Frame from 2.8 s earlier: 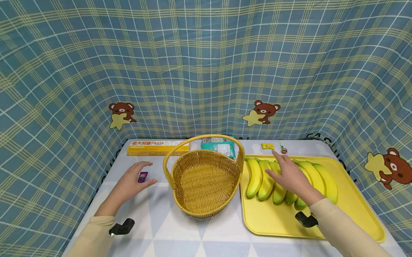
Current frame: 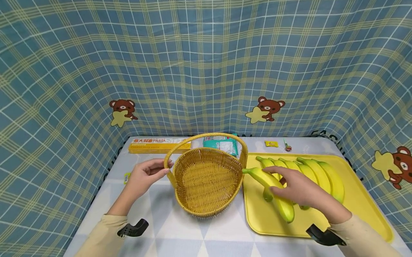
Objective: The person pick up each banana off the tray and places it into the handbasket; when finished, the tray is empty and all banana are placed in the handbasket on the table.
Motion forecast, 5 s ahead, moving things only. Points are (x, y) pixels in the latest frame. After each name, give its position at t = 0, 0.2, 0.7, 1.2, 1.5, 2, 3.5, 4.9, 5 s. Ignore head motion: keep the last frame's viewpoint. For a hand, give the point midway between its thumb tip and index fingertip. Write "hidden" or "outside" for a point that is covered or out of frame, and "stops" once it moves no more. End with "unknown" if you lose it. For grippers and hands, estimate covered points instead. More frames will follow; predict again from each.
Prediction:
yellow banana: (275, 188) (255, 187) (216, 179) (202, 185) stops
yellow banana: (269, 171) (269, 171) (269, 171) (269, 171) (269, 171) (269, 171) (266, 179) (250, 184) (243, 182)
right hand: (262, 180) (244, 178) (207, 170) (194, 176) (192, 178) (205, 176) (262, 172) (243, 178) (235, 175)

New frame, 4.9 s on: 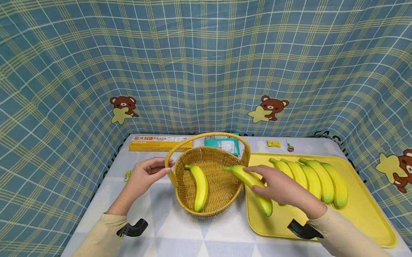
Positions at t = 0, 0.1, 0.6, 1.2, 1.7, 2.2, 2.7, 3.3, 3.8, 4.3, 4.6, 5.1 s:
yellow banana: (254, 185) (247, 183) (220, 177) (212, 184) stops
yellow banana: (285, 171) (285, 171) (285, 171) (285, 171) (285, 171) (286, 181) (283, 181) (281, 188) (231, 176) (221, 169) (222, 177) (226, 176)
right hand: (246, 178) (237, 176) (214, 170) (211, 176) (243, 178) (281, 173) (277, 175) (270, 183) (226, 170) (218, 166) (218, 171) (227, 177)

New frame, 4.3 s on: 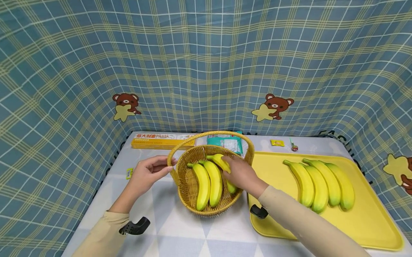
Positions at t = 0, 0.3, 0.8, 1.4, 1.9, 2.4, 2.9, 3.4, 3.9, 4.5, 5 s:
yellow banana: (226, 169) (227, 177) (233, 178) stops
yellow banana: (306, 182) (306, 182) (306, 182) (306, 182) (305, 184) (302, 185) (293, 192) (247, 185) (216, 174) (201, 181) (201, 184)
right hand: (221, 165) (221, 170) (230, 176) (289, 171) (297, 176) (291, 178) (279, 184) (237, 178) (209, 168) (193, 174) (199, 173)

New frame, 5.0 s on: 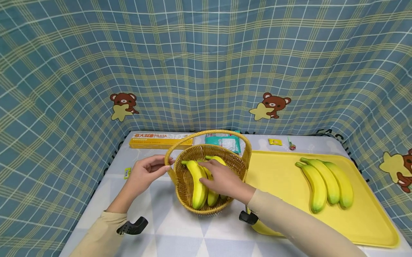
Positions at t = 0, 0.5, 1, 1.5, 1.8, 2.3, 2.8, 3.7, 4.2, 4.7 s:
yellow banana: (319, 186) (319, 186) (319, 186) (317, 186) (314, 185) (310, 185) (297, 187) (233, 173) (214, 175) (211, 179)
right hand: (197, 172) (220, 175) (260, 178) (306, 175) (310, 179) (303, 178) (288, 182) (227, 167) (207, 167) (213, 170)

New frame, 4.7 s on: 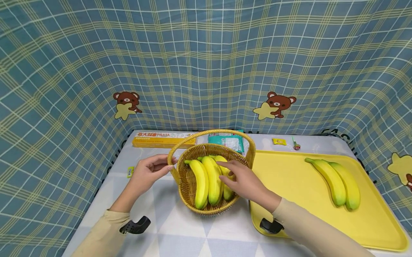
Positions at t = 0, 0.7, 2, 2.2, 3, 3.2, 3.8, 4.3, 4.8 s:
yellow banana: (335, 181) (335, 181) (316, 185) (310, 189) (249, 179) (237, 173) (225, 175) stops
right hand: (216, 170) (285, 174) (308, 179) (299, 182) (242, 174) (232, 167) (224, 169) (264, 174) (327, 168)

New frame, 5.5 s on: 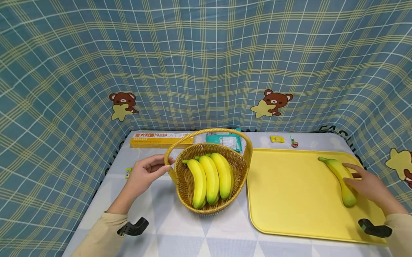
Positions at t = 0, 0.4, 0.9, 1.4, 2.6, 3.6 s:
yellow banana: (345, 181) (340, 181) (323, 179) (300, 182) (203, 175) (187, 187)
right hand: (343, 170) (338, 169) (315, 169) (290, 173) (192, 169) (181, 182)

